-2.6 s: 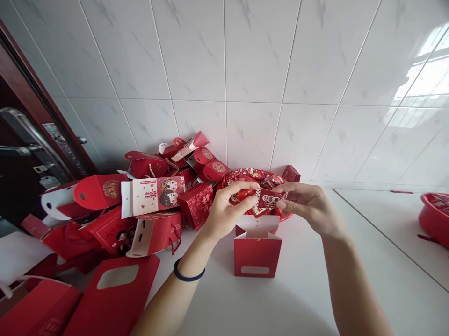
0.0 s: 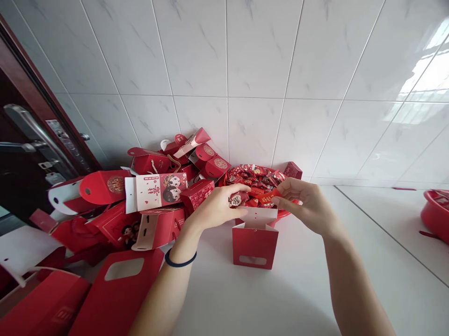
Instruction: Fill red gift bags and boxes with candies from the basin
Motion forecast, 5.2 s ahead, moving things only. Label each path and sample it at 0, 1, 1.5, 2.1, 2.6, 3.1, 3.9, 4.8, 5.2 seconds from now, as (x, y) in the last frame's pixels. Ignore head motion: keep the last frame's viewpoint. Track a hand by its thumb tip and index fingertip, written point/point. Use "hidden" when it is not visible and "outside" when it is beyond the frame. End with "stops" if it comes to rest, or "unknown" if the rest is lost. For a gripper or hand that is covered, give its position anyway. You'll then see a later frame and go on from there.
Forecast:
red and white wrapped candy: (236, 200) (242, 191) (258, 195) (262, 196) (266, 192) (264, 195) (264, 191) hidden hidden
left hand: (246, 207)/(253, 191) (244, 190)/(251, 176) (258, 202)/(261, 187) (260, 202)/(259, 207) (262, 203)/(262, 200) (262, 205)/(261, 206) (262, 199)/(261, 201) (250, 206)/(253, 204) (246, 217)/(254, 207)
right hand: (270, 197)/(275, 201) (261, 196)/(258, 196) (263, 190)/(267, 194) (266, 188)/(272, 194) (274, 182)/(276, 188) (273, 183)/(277, 189) (273, 183)/(272, 188) (262, 200)/(257, 204) (265, 200)/(264, 189)

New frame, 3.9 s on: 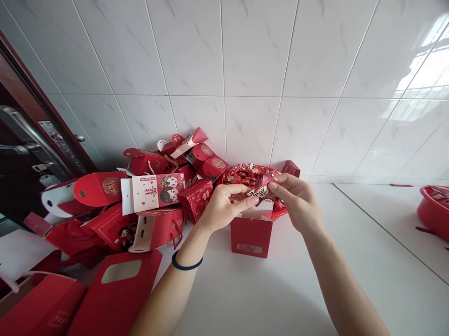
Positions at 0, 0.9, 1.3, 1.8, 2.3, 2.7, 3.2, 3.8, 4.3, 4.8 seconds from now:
red gift bag with window: (251, 232) (251, 233) (252, 232) (251, 231) (256, 229) (259, 230) (255, 230) (261, 233) (261, 233) (257, 232)
dark red candy packet: hidden hidden hidden hidden (253, 248) (257, 252) (253, 253) (258, 257) (261, 255) (253, 252)
red and white wrapped candy: (261, 190) hidden hidden hidden (261, 251) (265, 255) (262, 256) (268, 260) (270, 259) (262, 257)
left hand: (260, 198)/(259, 200) (247, 205)/(251, 203) (244, 216)/(252, 207) (243, 207)/(253, 207) (246, 206)/(252, 198) (250, 196)/(250, 187) (249, 195)/(248, 186) (249, 194)/(248, 187) (248, 197)/(251, 190) (245, 194)/(246, 191)
right hand: (271, 182)/(269, 187) (260, 199)/(255, 203) (263, 200)/(262, 188) (267, 216)/(262, 215) (270, 203)/(271, 209) (275, 194)/(278, 203) (276, 193)/(276, 201) (275, 194)/(269, 194) (278, 193)/(270, 192) (281, 190)/(273, 198)

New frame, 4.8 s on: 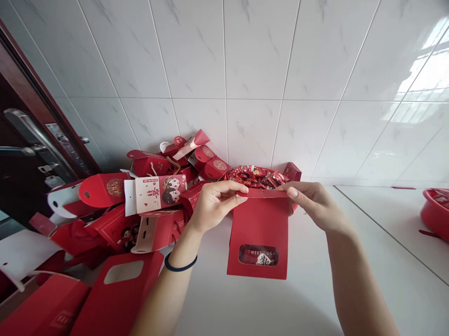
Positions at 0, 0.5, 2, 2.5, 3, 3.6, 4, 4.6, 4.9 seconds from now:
red gift bag with window: (260, 233) (269, 229) (304, 178) (309, 177) stops
cartoon couple gift bag: (158, 193) (158, 193) (158, 193) (158, 193) (158, 193) (160, 192) (196, 173) (266, 239) (258, 251)
dark red candy packet: (255, 254) (265, 250) hidden hidden hidden hidden hidden hidden hidden
red and white wrapped candy: (264, 259) (273, 253) hidden hidden hidden hidden hidden hidden hidden
left hand: (247, 196)/(248, 193) (250, 197)/(253, 189) (267, 209)/(261, 222) (268, 210)/(264, 221) (195, 176)/(194, 170) (152, 194)/(140, 183) (176, 170)/(179, 159) (261, 228)/(274, 238) (257, 222)/(262, 235)
right hand: (283, 192)/(275, 200) (280, 193)/(277, 195) (304, 171)/(306, 175) (309, 167)/(309, 168) (298, 174)/(295, 179) (370, 173)/(371, 178) (362, 173)/(359, 177) (272, 209)/(269, 215) (271, 214)/(274, 223)

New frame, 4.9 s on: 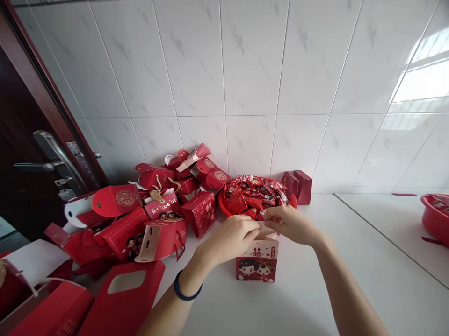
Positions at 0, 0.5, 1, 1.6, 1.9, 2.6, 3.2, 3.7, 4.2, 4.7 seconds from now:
left hand: (255, 229)/(261, 242) (254, 228)/(262, 225) (252, 216)/(255, 215) (250, 206)/(253, 210) (253, 203)/(255, 201) (257, 206)/(258, 201) (244, 189)/(242, 196) (252, 198)/(238, 203) (254, 204)/(247, 195) (255, 203)/(246, 196)
right hand: (269, 222)/(272, 230) (291, 196)/(287, 197) (274, 207)/(272, 198) (272, 192)/(272, 189) (269, 199)/(267, 193) (253, 210)/(252, 207) (259, 212)/(256, 196) (264, 198)/(267, 190) (255, 209)/(252, 200) (257, 204)/(258, 202)

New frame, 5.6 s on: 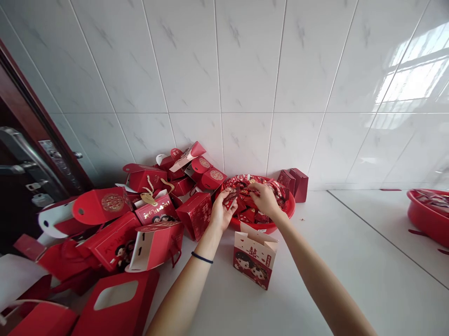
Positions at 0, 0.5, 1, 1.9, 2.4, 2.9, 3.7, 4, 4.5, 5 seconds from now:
cartoon couple gift bag: (254, 258) (254, 258) (254, 258) (254, 258) (254, 258) (254, 258) (254, 258) (254, 258) (256, 256) (252, 248)
handful of red wrapped candies: (230, 200) (232, 199) (238, 203) (239, 198) (243, 203) (242, 204) (235, 204) (230, 220) (235, 234) (229, 223)
bright red wrapped candy: hidden hidden hidden (269, 196) (266, 197) (262, 198) (268, 204) (276, 202) (281, 198) (280, 203)
left hand: (230, 191)/(229, 190) (232, 193)/(230, 191) (249, 202)/(249, 195) (249, 202)/(249, 187) (256, 205)/(261, 198) (259, 207)/(254, 203) (249, 204)/(247, 204) (236, 223)/(244, 206) (238, 239)/(252, 233) (233, 230)/(247, 221)
right hand: (252, 193)/(246, 190) (247, 188)/(242, 187) (263, 190)/(261, 185) (262, 199)/(263, 189) (260, 198)/(263, 198) (256, 198)/(260, 200) (261, 207)/(266, 207) (267, 204)/(268, 197) (273, 202)/(272, 195) (272, 205)/(268, 200)

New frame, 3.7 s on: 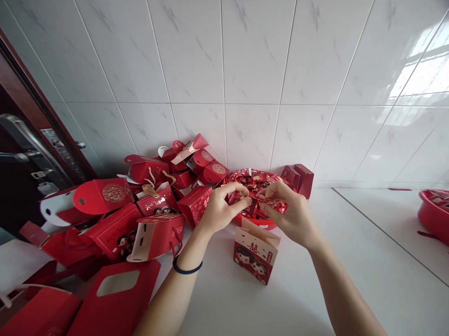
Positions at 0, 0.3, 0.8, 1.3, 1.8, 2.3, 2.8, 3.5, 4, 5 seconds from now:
cartoon couple gift bag: (255, 253) (255, 253) (256, 252) (253, 244) (252, 246) (252, 246) (252, 246) (252, 246) (253, 246) (248, 246)
handful of red wrapped candies: (236, 199) (230, 214) (236, 229) (230, 218) (237, 218) (238, 223) (238, 223) (240, 232) (233, 230) (224, 231)
bright red wrapped candy: (271, 200) (279, 198) (285, 194) (283, 199) (279, 211) (273, 214) (271, 218) (264, 214) (278, 211) (280, 213)
left hand: (250, 199)/(249, 199) (236, 218)/(246, 201) (239, 234)/(253, 228) (233, 224)/(248, 216) (251, 217)/(246, 217) (257, 216)/(249, 224) (257, 215)/(248, 223) (264, 226)/(266, 229) (254, 222)/(252, 227) (241, 224)/(245, 223)
right hand: (263, 203)/(269, 203) (269, 200)/(271, 193) (276, 198)/(275, 190) (275, 201)/(271, 195) (264, 215)/(262, 208) (257, 224)/(254, 215) (258, 219)/(251, 218) (258, 221)/(261, 216) (265, 212)/(264, 213) (270, 214)/(271, 216)

